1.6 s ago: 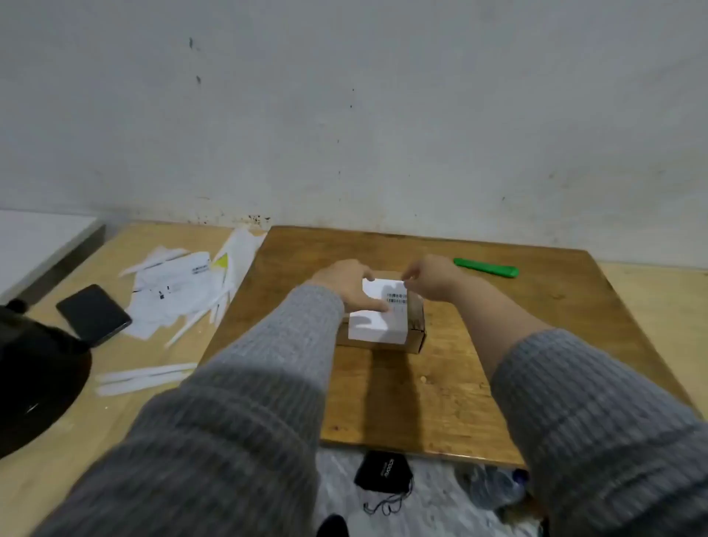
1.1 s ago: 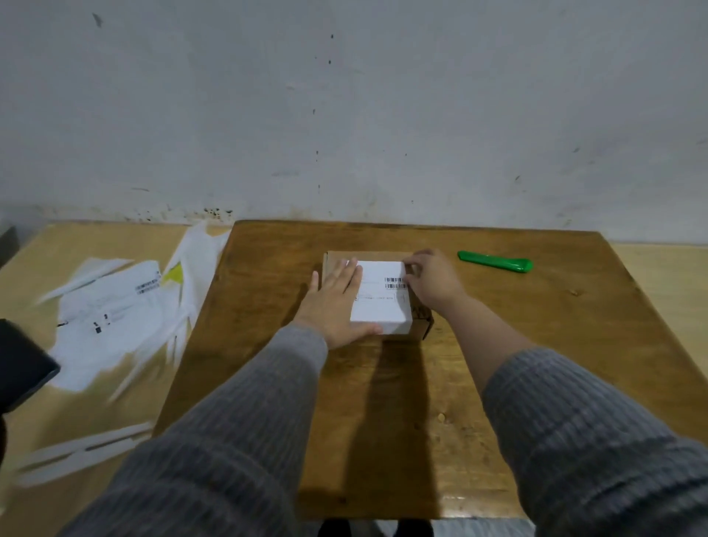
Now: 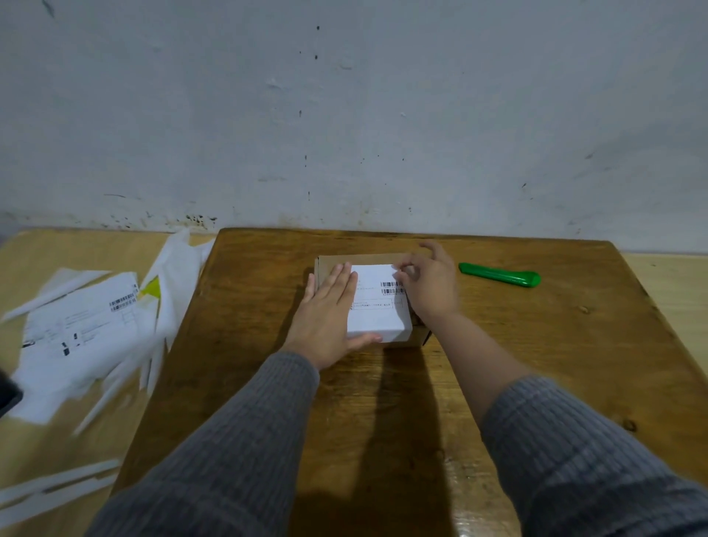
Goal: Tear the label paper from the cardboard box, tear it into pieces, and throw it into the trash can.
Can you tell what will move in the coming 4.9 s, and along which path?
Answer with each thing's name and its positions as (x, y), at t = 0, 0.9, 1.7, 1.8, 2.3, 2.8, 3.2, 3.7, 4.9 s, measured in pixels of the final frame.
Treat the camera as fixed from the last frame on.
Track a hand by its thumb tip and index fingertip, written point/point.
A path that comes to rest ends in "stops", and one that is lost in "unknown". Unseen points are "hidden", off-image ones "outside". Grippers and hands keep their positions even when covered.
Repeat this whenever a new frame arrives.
brown cardboard box: (370, 299) (370, 299) (369, 299) (369, 299) (369, 300) (370, 301) (369, 300) (367, 282) (374, 289)
left hand: (381, 329)/(353, 265) (383, 329)/(353, 263) (382, 330)/(349, 261) (381, 330)/(348, 261) (381, 328)/(346, 261) (381, 330)/(345, 261) (378, 337)/(342, 261) (353, 319)/(338, 267) (356, 314)/(349, 272)
right hand: (399, 270)/(398, 266) (398, 255)/(384, 261) (386, 259)/(384, 269) (386, 258)/(384, 268) (375, 268)/(374, 263) (379, 265)/(371, 278) (385, 259)/(369, 264) (356, 261)/(349, 256) (368, 274)/(369, 275)

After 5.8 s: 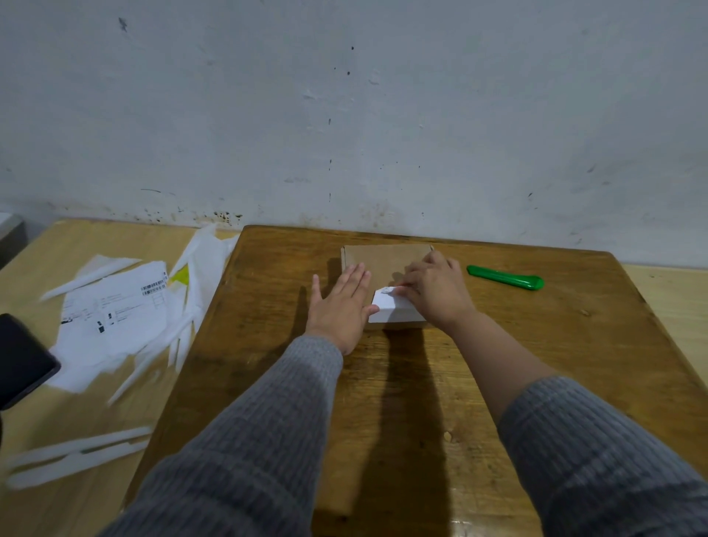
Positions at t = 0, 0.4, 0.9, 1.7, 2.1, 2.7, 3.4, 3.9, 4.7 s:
brown cardboard box: (388, 283) (390, 284) (390, 286) (391, 284) (395, 281) (396, 284) (402, 295) stops
white paper shipping label: (394, 306) (396, 309) (393, 310) (398, 309) (408, 318) (425, 331) (662, 357) outside outside
left hand: (375, 302)/(367, 266) (376, 304)/(368, 267) (375, 305)/(374, 270) (374, 303)/(375, 269) (383, 312)/(377, 273) (362, 313)/(378, 274) (657, 333)/(656, 340) outside outside
right hand: (396, 281)/(395, 277) (398, 284)/(396, 285) (402, 281)/(396, 282) (404, 303)/(399, 290) (411, 302)/(411, 302) (436, 307)/(432, 306) (655, 332)/(661, 345) outside outside

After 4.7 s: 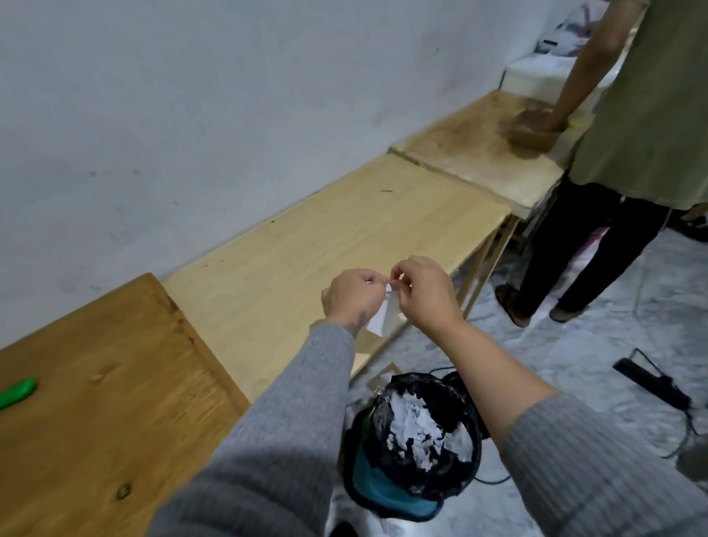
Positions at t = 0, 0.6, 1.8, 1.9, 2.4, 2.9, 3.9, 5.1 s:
white paper shipping label: (384, 311) (366, 281) (282, 374) (304, 337) (369, 307) (422, 300) (440, 317) (396, 343)
left hand: (375, 282)/(389, 290) (348, 247)/(352, 258) (225, 374)/(232, 363) (255, 336)/(250, 332) (355, 308)/(338, 294) (411, 292)/(396, 280) (418, 291)/(415, 289) (363, 329)/(364, 330)
right hand: (400, 281)/(396, 281) (363, 258)/(367, 262) (379, 261)/(374, 265) (368, 270)/(363, 270) (370, 260)/(351, 250) (420, 280)/(406, 268) (423, 296)/(428, 295) (404, 323)/(404, 330)

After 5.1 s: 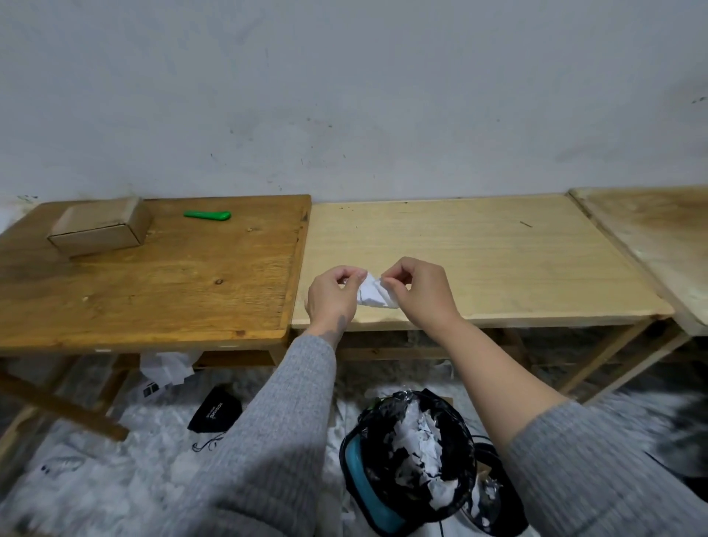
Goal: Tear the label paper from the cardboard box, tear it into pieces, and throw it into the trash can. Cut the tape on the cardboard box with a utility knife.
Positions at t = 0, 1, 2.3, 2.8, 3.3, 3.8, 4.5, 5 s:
white paper shipping label: (375, 292) (441, 405) (423, 435) (426, 446) (419, 454) hidden hidden hidden
left hand: (360, 269)/(363, 272) (425, 374)/(428, 380) (423, 440)/(423, 427) (417, 436)/(418, 438) (411, 433)/(417, 434) (410, 425)/(406, 435) (159, 319)/(159, 326) (49, 266)/(58, 272)
right hand: (387, 281)/(382, 284) (453, 386)/(448, 380) (431, 419)/(428, 418) (436, 426)/(432, 423) (424, 433)/(421, 437) (426, 425)/(422, 426) (186, 304)/(191, 302) (83, 261)/(85, 265)

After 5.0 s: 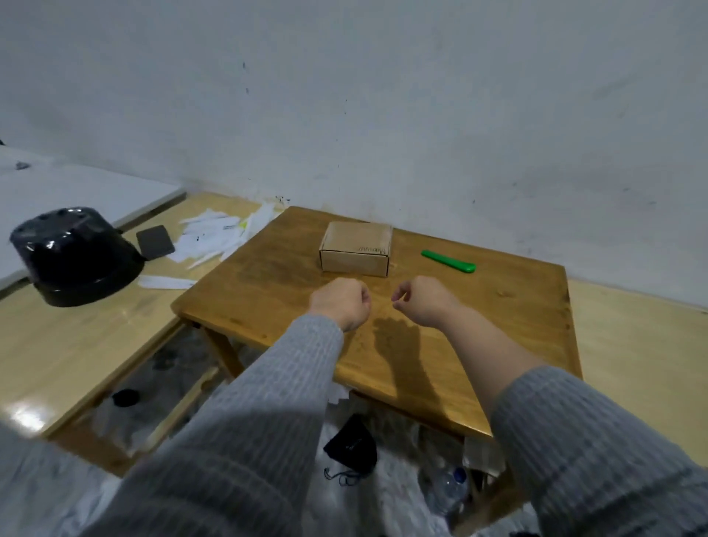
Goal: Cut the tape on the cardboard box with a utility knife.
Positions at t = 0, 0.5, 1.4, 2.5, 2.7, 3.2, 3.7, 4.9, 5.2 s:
green utility knife: (448, 261) (436, 254) (413, 239) (398, 236) (394, 235) (388, 232) (392, 252) (406, 237) (401, 236)
left hand: (367, 299)/(368, 305) (382, 239)/(380, 233) (381, 241)/(378, 227) (373, 253)/(375, 229) (373, 253)/(375, 228) (368, 257)/(375, 228) (375, 255)/(376, 231) stops
right hand: (394, 301)/(393, 305) (415, 241)/(414, 245) (416, 233)/(414, 230) (389, 235)/(400, 229) (390, 235)/(399, 228) (380, 240)/(389, 225) (386, 256)/(393, 241) (402, 235)/(411, 228) (398, 232)/(405, 220)

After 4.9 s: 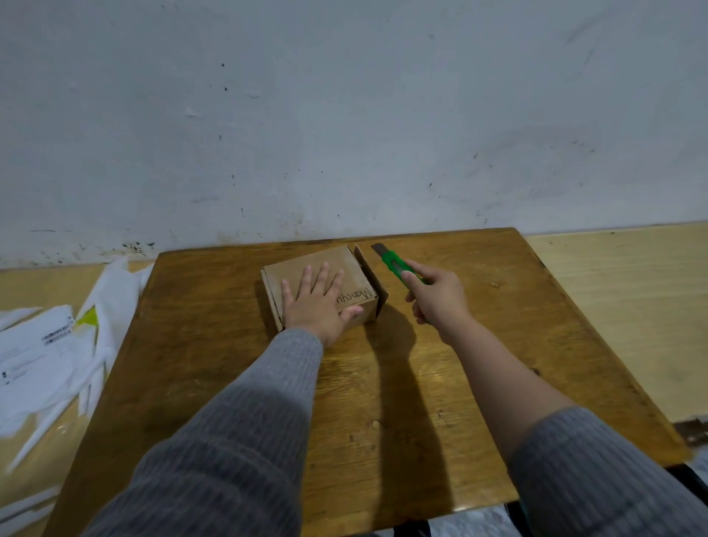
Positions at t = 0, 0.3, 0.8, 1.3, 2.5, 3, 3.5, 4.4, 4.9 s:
brown cardboard box: (322, 290) (322, 289) (323, 290) (323, 297) (292, 347) (296, 342) (296, 345) (324, 317) (330, 318)
green utility knife: (400, 267) (391, 262) (328, 231) (363, 257) (312, 286) (352, 297) (398, 303) (419, 282) (420, 293)
left hand: (360, 302)/(341, 266) (362, 302)/(339, 264) (342, 282)/(320, 263) (307, 285)/(264, 275) (317, 319)/(282, 291) (315, 316)/(283, 290) (316, 319)/(282, 295) (333, 288)/(294, 278) (325, 298)/(296, 278)
right hand: (406, 271)/(406, 254) (393, 265)/(387, 242) (335, 238)/(320, 230) (368, 264)/(357, 249) (332, 284)/(317, 267) (372, 294)/(350, 279) (400, 303)/(393, 284) (427, 291)/(424, 278) (360, 297)/(366, 278)

